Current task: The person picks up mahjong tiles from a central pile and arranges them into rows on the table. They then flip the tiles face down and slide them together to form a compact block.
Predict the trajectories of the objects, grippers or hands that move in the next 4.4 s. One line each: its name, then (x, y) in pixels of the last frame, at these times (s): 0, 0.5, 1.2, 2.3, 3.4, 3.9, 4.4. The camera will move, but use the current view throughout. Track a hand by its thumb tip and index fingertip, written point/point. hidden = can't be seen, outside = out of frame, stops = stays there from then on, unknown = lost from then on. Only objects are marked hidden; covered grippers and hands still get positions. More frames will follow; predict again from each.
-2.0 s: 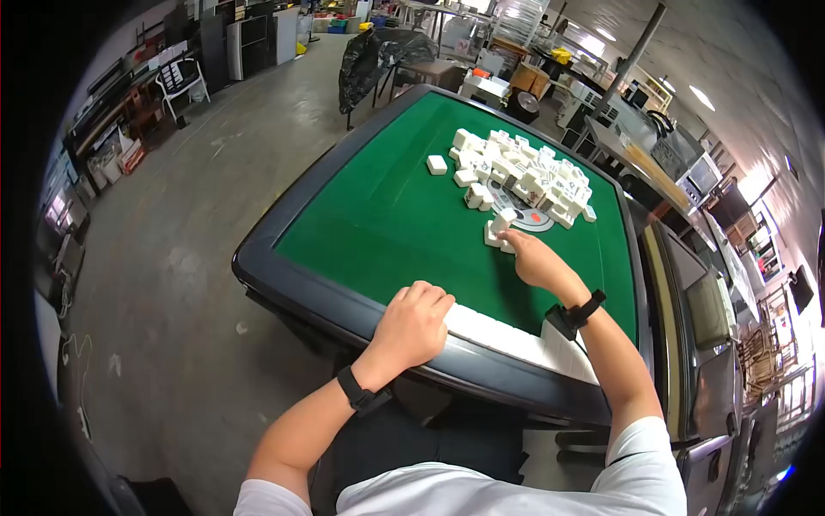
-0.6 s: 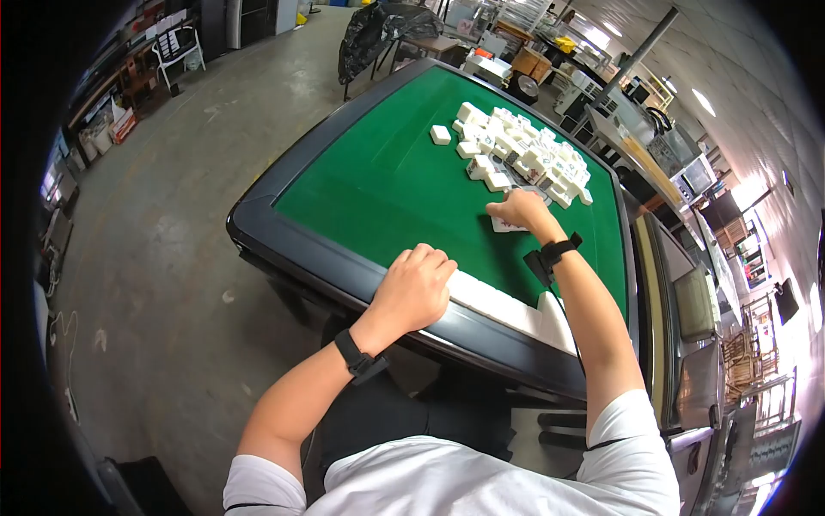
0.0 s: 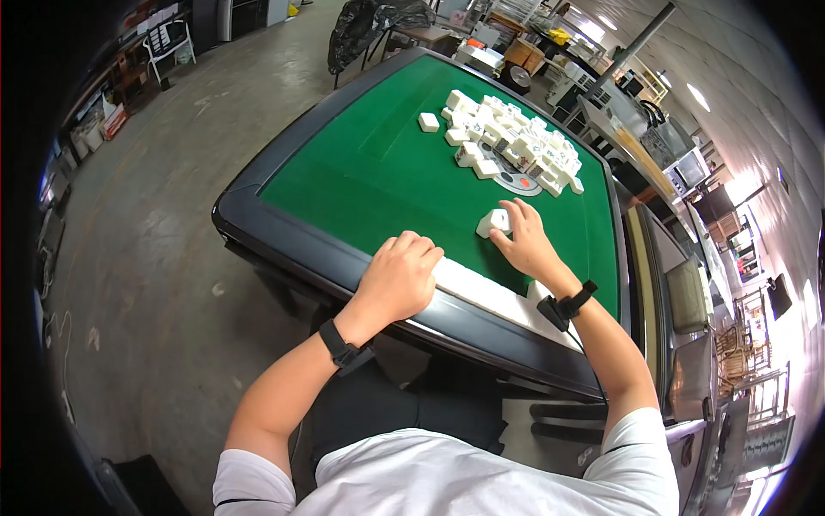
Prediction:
white mahjong tile: (485, 228) (484, 229) (478, 220) (467, 251) (473, 259) (485, 265) (496, 271)
white mahjong tile: (500, 219) (498, 220) hidden (489, 262) (496, 272) (508, 275) (519, 278)
white mahjong tile: (512, 224) (520, 233) hidden (510, 280) (510, 279) (523, 282) (535, 285)
right hand: (494, 233)/(505, 203) (508, 277)/(512, 240) (483, 225)/(499, 211) (482, 266)/(480, 250) (471, 245)/(473, 242) (485, 261)/(500, 260) (489, 193)/(494, 177)

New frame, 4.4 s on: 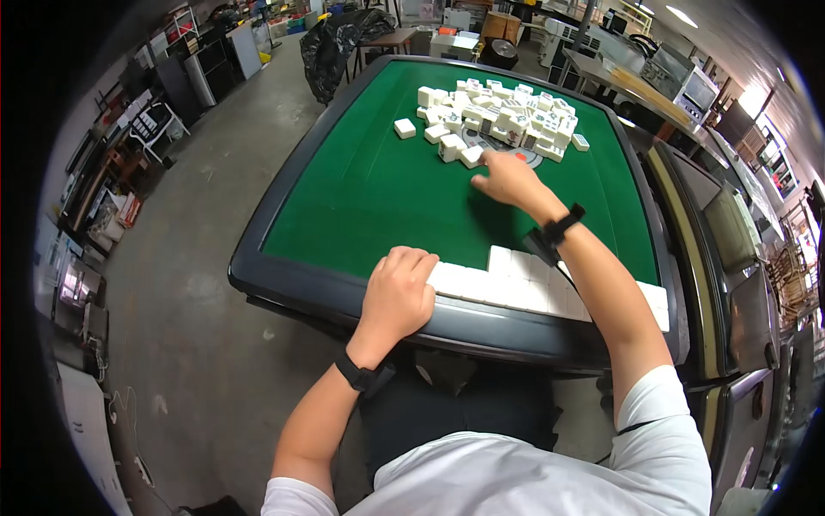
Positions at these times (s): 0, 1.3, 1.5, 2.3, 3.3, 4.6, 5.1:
white mahjong tile: (472, 156) (472, 156) (472, 156) (433, 176) (471, 253) hidden hidden
white mahjong tile: (449, 148) (438, 154) (437, 152) (435, 157) (439, 244) hidden hidden
white mahjong tile: hidden hidden hidden (417, 127) (417, 127) (413, 131) (417, 154)
left hand: (421, 281)/(433, 260) (421, 281)/(433, 259) (421, 281)/(433, 259) (422, 280)/(432, 260) (415, 272)/(413, 237) (419, 275)/(409, 230) (402, 266)/(380, 222)
right hand: (478, 182)/(481, 163) (428, 153)/(431, 137) (431, 146)/(443, 132) (430, 161)/(423, 139) (436, 237)/(455, 238) (423, 139)/(412, 123) (427, 147)/(422, 143)

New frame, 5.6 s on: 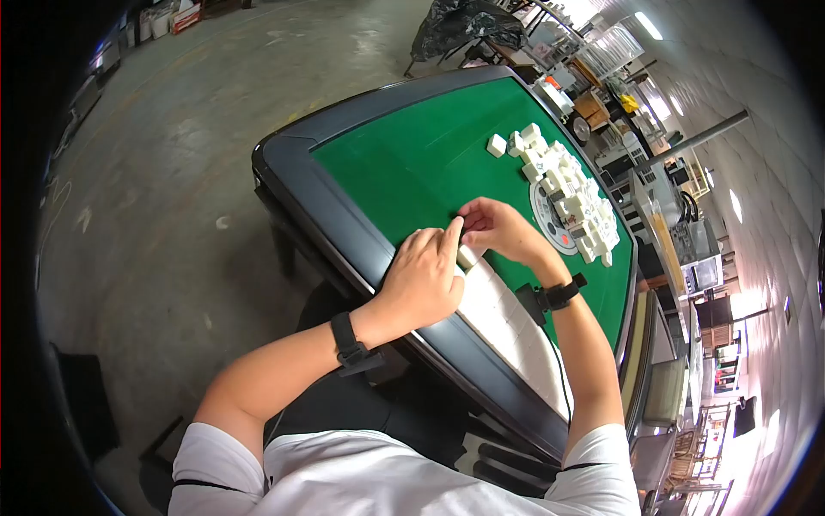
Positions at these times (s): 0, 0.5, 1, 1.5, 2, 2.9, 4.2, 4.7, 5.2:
pair of white mahjong tiles: hidden hidden hidden (519, 172) (514, 182) (525, 229) hidden hidden (595, 388)
left hand: (448, 271)/(455, 219) (449, 275)/(455, 257) (450, 275)/(458, 255) (448, 276)/(458, 254) (447, 277)/(457, 254) (448, 277)/(457, 257) (448, 273)/(460, 260) (446, 266)/(456, 255) (457, 251)/(455, 248)
right hand: (466, 237)/(462, 219) (491, 161)/(497, 143) (521, 169)/(531, 156) (523, 177)/(530, 157) (513, 189)/(523, 168) (522, 236)/(538, 230) (558, 332)/(563, 332) (599, 386)/(600, 385) (602, 389)/(602, 386)

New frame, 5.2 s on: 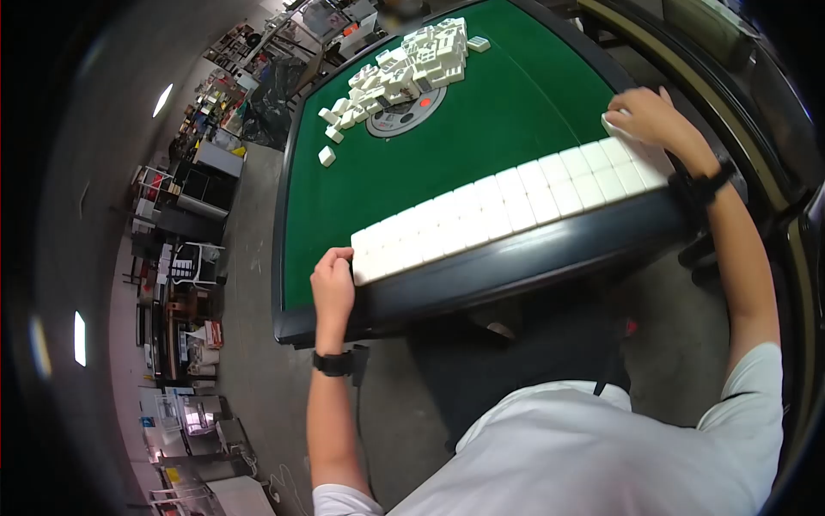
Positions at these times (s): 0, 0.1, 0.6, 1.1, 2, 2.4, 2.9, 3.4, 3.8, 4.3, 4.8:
white mahjong tile: (327, 156) (327, 156) (328, 155) (348, 156) (399, 159) (405, 146) (401, 166) (418, 169) (464, 172) (466, 171) hidden
white mahjong tile: hidden hidden (332, 132) (343, 127) (374, 136) (394, 143) (387, 167) (403, 184) (445, 183) (446, 180) hidden
left hand: (339, 259)/(349, 251) (325, 239)/(333, 233) (327, 160)/(318, 139) (347, 145)/(349, 129) (392, 178)/(395, 145) (402, 159)/(407, 134) (396, 181)/(398, 158) (407, 167)/(408, 166) (452, 171)/(453, 168) (397, 186)/(405, 172) (406, 238)/(399, 212)
right hand: (613, 119)/(619, 113) (630, 117)/(625, 89) (696, 145)/(698, 128) unknown

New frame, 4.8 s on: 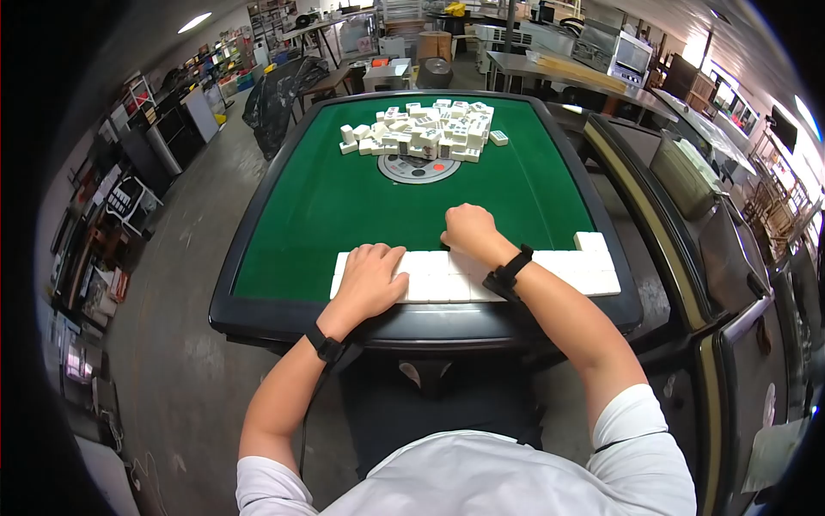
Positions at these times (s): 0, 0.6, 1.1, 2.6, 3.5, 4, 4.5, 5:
white mahjong tile: hidden hidden hidden (456, 152) (456, 152) (469, 196) (469, 203) (459, 220)
white mahjong tile: hidden hidden hidden (465, 151) (470, 154) (473, 192) (485, 202) (470, 225)
left hand: (401, 274)/(399, 250) (392, 285)/(386, 249) (358, 296)/(341, 261) (350, 298)/(343, 264) (349, 298)/(343, 264) (349, 299)/(346, 265) (344, 302)/(345, 269) (344, 303)/(346, 272)
right hand: (451, 236)/(457, 232) (547, 235)/(554, 233) (489, 156)/(495, 133) (539, 235)/(541, 234) (471, 138)/(478, 122) (470, 188)/(467, 197) (470, 196)/(496, 200) (451, 215)/(461, 209)

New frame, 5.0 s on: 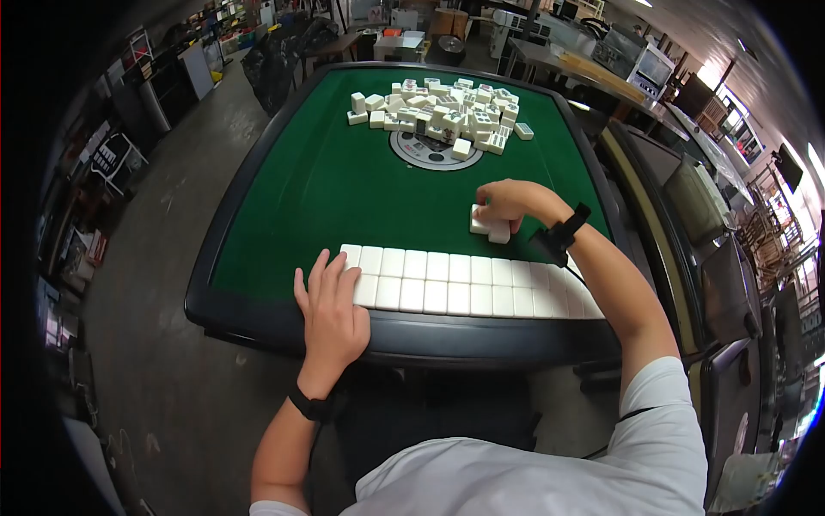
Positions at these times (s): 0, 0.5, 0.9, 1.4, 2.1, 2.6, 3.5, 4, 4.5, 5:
pair of white mahjong tiles: hidden hidden (490, 141) (474, 136) (462, 231) (455, 224) (502, 251) stops
white mahjong tile: hidden hidden hidden hidden hidden hidden (482, 142) (481, 139) (479, 159) (383, 246)
white mahjong tile: hidden hidden hidden hidden hidden hidden (496, 145) (485, 166) (473, 187) (462, 208)
left hand: (348, 310)/(354, 272) (347, 310)/(354, 275) (348, 308)/(352, 272) (347, 306)/(348, 267) (348, 307)/(353, 276) (349, 306)/(353, 276) (365, 295)/(352, 264) (369, 297)/(351, 263) (355, 301)/(350, 263) (352, 302)/(349, 265)
right hand: (476, 214)/(483, 207) (484, 246)/(495, 240) (521, 245)/(539, 239) (469, 129)/(487, 112) (455, 232)/(460, 231) (446, 209)/(463, 213) (494, 243)/(505, 241) (478, 142)/(494, 132) (484, 152)/(497, 152) (447, 201)/(460, 198)

